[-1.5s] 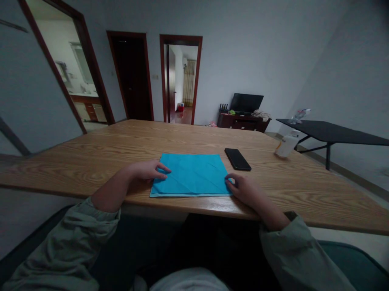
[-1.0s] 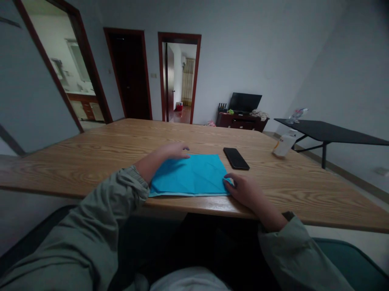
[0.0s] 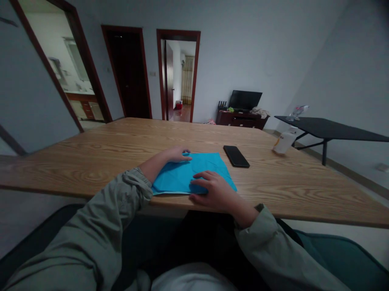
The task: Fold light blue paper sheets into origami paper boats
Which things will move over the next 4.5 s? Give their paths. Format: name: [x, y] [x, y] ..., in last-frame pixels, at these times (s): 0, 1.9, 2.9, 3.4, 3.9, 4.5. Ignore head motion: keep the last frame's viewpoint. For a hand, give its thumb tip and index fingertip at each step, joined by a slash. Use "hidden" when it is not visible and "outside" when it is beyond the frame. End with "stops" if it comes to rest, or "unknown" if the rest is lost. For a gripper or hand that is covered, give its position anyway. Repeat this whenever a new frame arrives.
bright blue paper sheet: [192, 172] [191, 171] [187, 165] [189, 161] [191, 159] [184, 159]
left hand: [191, 160]/[190, 153] [181, 153]/[181, 152] [175, 149]/[169, 150] [196, 142]/[195, 143] [184, 151]/[176, 145] [171, 147]/[163, 141]
right hand: [192, 196]/[191, 185] [178, 151]/[178, 150] [193, 155]/[202, 149] [194, 153]/[201, 147] [200, 152]/[209, 148] [200, 152]/[207, 148]

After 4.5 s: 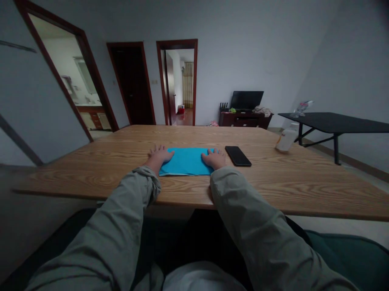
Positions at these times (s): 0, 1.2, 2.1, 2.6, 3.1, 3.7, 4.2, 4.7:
left hand: [174, 151]/[167, 145] [181, 153]/[174, 149] [183, 155]/[184, 152] [180, 155]/[180, 153] [179, 155]/[181, 153] [178, 155]/[183, 153] [178, 155]/[183, 153] [184, 156]/[184, 155]
right hand: [203, 154]/[210, 149] [212, 155]/[211, 152] stops

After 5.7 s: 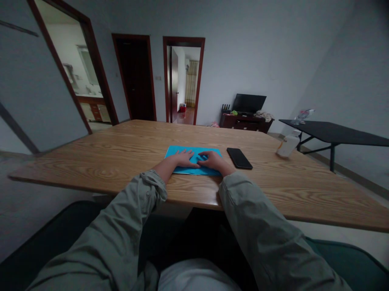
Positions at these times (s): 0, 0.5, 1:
right hand: [199, 163]/[199, 155] [202, 163]/[201, 155] [209, 166]/[205, 156]

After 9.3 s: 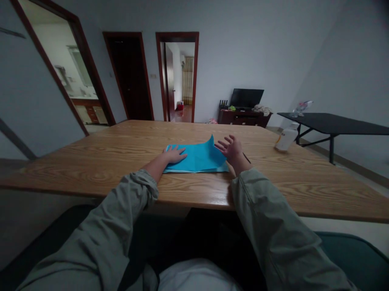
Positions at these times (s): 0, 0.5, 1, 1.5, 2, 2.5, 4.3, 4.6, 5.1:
bright blue paper sheet: [194, 158] [198, 157] [183, 154] [183, 156] [184, 152] [187, 152] [199, 150] [197, 150] [201, 150]
right hand: [228, 136]/[224, 137] [226, 137]/[217, 144] [185, 160]/[185, 154] [194, 157]/[194, 147] [200, 150]/[203, 143] [200, 148]/[199, 145] unknown

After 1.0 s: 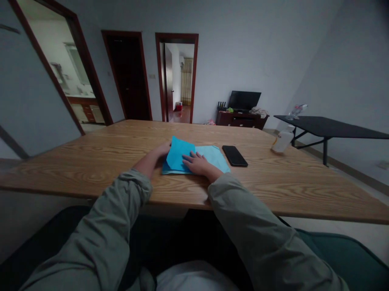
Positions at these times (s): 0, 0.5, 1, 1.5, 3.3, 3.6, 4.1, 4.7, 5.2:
bright blue paper sheet: [181, 155] [181, 157] [182, 153] [185, 153] [197, 151] [195, 151] [199, 151] [198, 155] [196, 156]
left hand: [182, 148]/[181, 147] [175, 151]/[176, 141] [176, 142]/[174, 134] [179, 143]/[175, 139] [185, 150]/[185, 148] [186, 150]/[184, 141] [186, 153]/[184, 155] [187, 161]/[181, 161] [186, 159]/[181, 159]
right hand: [183, 161]/[183, 155] [192, 158]/[193, 149] [198, 151]/[202, 144] [198, 149]/[197, 147] unknown

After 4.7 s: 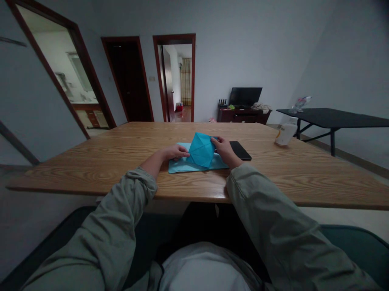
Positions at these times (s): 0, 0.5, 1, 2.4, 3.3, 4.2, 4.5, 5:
bright blue paper sheet: [202, 150] [200, 151] [199, 148] [196, 139] [196, 140] [194, 153] stops
left hand: [191, 156]/[186, 157] [190, 154]/[185, 155] [195, 149]/[194, 149] [199, 140]/[199, 136] [198, 139]/[197, 138] [181, 148]/[180, 146] [183, 150]/[186, 143] [191, 158]/[195, 154]

